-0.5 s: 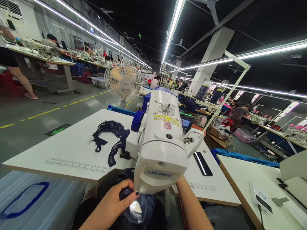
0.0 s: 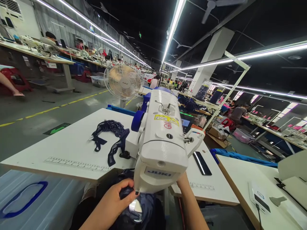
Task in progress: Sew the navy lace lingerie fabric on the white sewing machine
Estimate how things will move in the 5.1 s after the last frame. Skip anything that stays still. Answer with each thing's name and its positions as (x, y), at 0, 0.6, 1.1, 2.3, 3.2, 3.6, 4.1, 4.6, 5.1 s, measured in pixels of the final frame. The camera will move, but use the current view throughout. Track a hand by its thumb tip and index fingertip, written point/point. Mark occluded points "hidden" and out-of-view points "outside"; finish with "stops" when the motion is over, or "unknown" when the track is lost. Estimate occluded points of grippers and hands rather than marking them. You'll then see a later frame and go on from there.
navy lace lingerie fabric: (140, 206) (142, 209) (139, 209) (141, 210) (144, 210) stops
left hand: (138, 190)/(135, 193) (142, 191)/(139, 186) (133, 183)/(134, 182) (141, 190)/(141, 191) (137, 187)/(137, 186) stops
right hand: (169, 159)/(167, 161) (155, 189)/(153, 191) (154, 196)/(148, 196) (147, 190)/(149, 172) (155, 190)/(152, 183) (155, 191)/(155, 188) stops

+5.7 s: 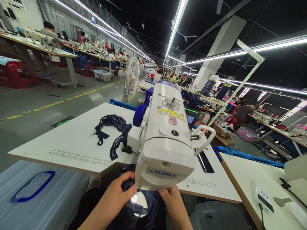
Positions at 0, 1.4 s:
navy lace lingerie fabric: (145, 206) (139, 203)
left hand: (139, 182)/(139, 181) (134, 189)/(131, 189)

